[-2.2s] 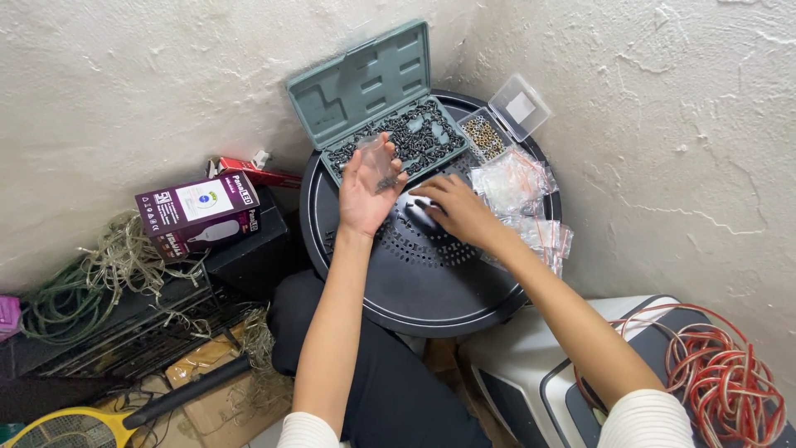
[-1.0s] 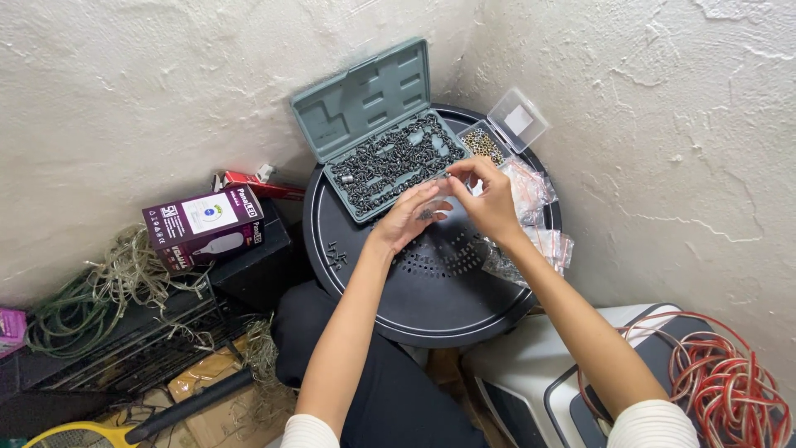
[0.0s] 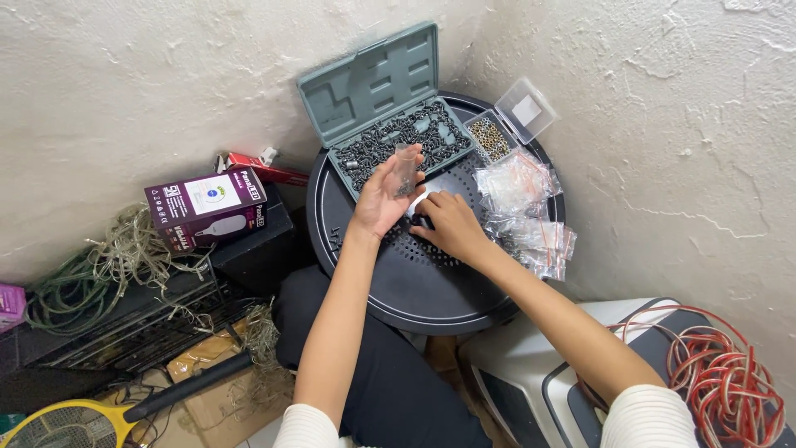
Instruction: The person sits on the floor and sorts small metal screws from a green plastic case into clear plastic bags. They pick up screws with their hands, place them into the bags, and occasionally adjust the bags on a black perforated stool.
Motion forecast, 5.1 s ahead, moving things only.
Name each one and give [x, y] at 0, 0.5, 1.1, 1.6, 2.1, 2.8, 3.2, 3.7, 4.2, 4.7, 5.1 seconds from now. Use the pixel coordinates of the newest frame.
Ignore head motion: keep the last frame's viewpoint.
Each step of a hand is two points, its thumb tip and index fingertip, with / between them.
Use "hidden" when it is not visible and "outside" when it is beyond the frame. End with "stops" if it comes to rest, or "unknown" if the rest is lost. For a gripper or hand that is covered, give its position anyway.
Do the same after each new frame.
small clear zip bag with screws: [402, 174] [405, 174] [424, 191] [401, 172] [407, 174] [429, 186] [392, 168] [398, 171] [429, 195] [434, 196] [438, 187]
left hand: [390, 156]/[416, 146] [398, 157]/[420, 150] [425, 173]/[441, 171] [389, 155]/[415, 146] [396, 156]/[420, 147] [429, 173]/[445, 168] [380, 151]/[403, 140] [389, 154]/[411, 144] [435, 180]/[447, 176] [431, 175]/[448, 173] [434, 173]/[450, 169]
right hand: [414, 230]/[422, 214] [430, 212]/[430, 211] [457, 165]/[446, 157] [419, 223]/[415, 222] [429, 216]/[428, 217] [458, 163]/[451, 157] [422, 222]/[407, 211] [425, 220]/[423, 222] [453, 178]/[455, 174] [449, 197]/[449, 166] [453, 186]/[469, 167]

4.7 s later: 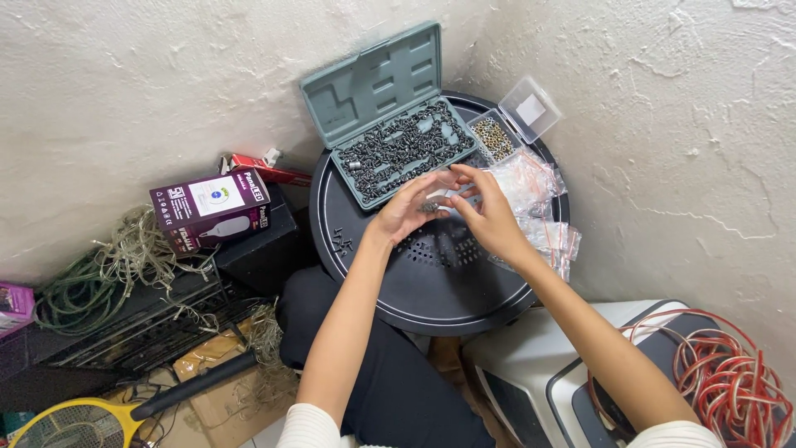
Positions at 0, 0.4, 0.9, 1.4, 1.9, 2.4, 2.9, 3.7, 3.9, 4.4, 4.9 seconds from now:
small clear zip bag with screws: [437, 195] [440, 186] [447, 185] [455, 182] [455, 179] [453, 181] [456, 175] [448, 196] stops
left hand: [433, 174]/[451, 172] [436, 172]/[453, 168] [442, 169]/[465, 165] [459, 206]/[456, 196] [456, 199]/[452, 197] [448, 190]/[450, 192] [453, 200]/[448, 188] [449, 186]/[450, 186] [449, 180]/[453, 183] [445, 178]/[454, 182] [450, 188]/[451, 197]
right hand: [452, 197]/[451, 165] [455, 185]/[471, 166] [448, 185]/[452, 179] [461, 180]/[462, 177] [456, 185]/[456, 181] [459, 183]/[457, 179] [459, 183]/[459, 177] [457, 182]/[454, 179] [459, 180]/[455, 177] [462, 178]/[459, 184] [453, 189]/[454, 194]

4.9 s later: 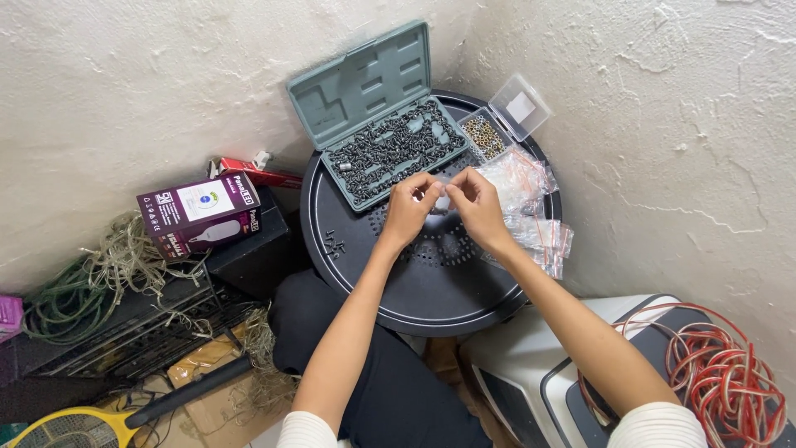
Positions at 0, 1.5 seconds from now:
small clear zip bag with screws: [442, 195] [475, 221]
left hand: [441, 186]/[442, 195] [467, 225]/[470, 212]
right hand: [445, 187]/[445, 191] [502, 203]/[517, 212]

